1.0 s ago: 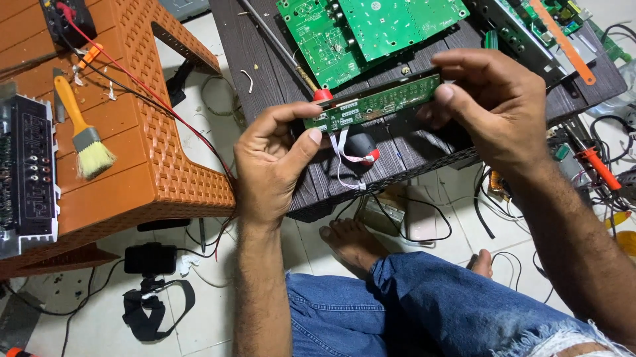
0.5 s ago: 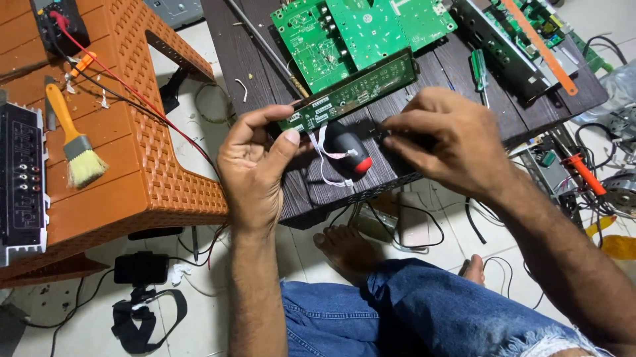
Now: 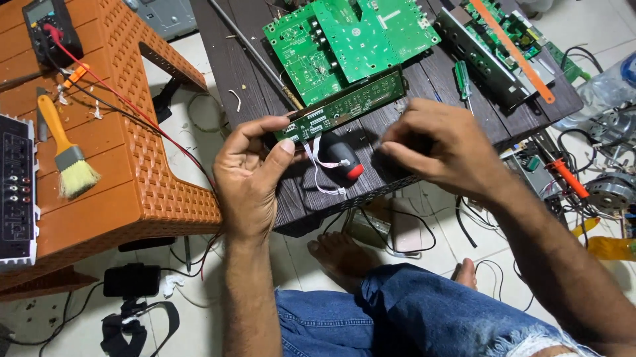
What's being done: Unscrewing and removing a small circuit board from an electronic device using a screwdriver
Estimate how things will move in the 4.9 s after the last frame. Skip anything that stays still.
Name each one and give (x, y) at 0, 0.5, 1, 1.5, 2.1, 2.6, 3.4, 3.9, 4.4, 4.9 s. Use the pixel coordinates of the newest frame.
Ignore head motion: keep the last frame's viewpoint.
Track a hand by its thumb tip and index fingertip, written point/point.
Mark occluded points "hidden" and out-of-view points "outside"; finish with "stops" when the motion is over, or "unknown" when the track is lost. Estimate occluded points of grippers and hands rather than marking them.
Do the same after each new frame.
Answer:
narrow green circuit board with black panel and ribbon cables: (341, 106) (354, 115) (352, 119) (354, 121) (354, 124) (354, 123) (354, 121) (355, 124) (357, 129) (357, 131)
left hand: (291, 147)/(280, 122) (298, 155)/(290, 128) (300, 155)/(293, 130) (307, 157)/(302, 131) (310, 155)/(308, 131) (311, 156)/(309, 132) (311, 156)/(311, 132) (310, 158)/(311, 135) (308, 163)/(306, 136) (305, 163)/(302, 136)
right hand: (389, 148)/(394, 146) (430, 94)/(439, 98) (419, 96)/(428, 97) (416, 96)/(428, 102) (410, 104)/(427, 107) (409, 98)/(426, 103) (408, 94)/(422, 99) (416, 98)/(426, 101) (420, 111)/(412, 93) (428, 115)/(420, 95)

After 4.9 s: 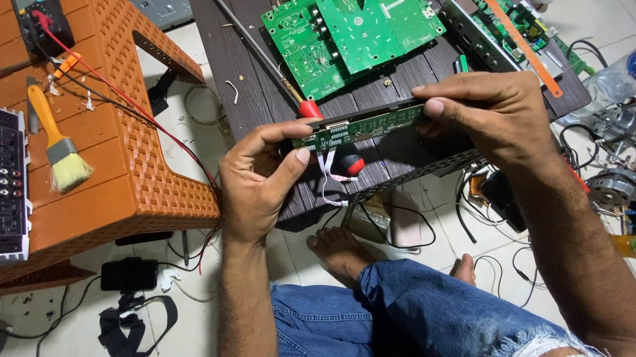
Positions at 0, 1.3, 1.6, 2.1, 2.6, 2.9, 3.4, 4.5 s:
narrow green circuit board with black panel and ribbon cables: (360, 126) (362, 122) (345, 108) (336, 109) (340, 107) (341, 104) (340, 103) (287, 129)
left hand: (306, 159)/(304, 130) (305, 155)/(303, 128) (291, 146)/(281, 118) (287, 143)/(277, 117) (290, 143)/(281, 115) (291, 142)/(281, 117) (292, 142)/(282, 115) (293, 152)/(285, 123)
right hand: (434, 110)/(426, 90) (441, 96)/(431, 79) (470, 154)/(461, 156) (401, 250)/(395, 246) (310, 246)/(317, 242) (309, 244)/(317, 241) (364, 246)/(363, 244) (310, 143)/(299, 140)

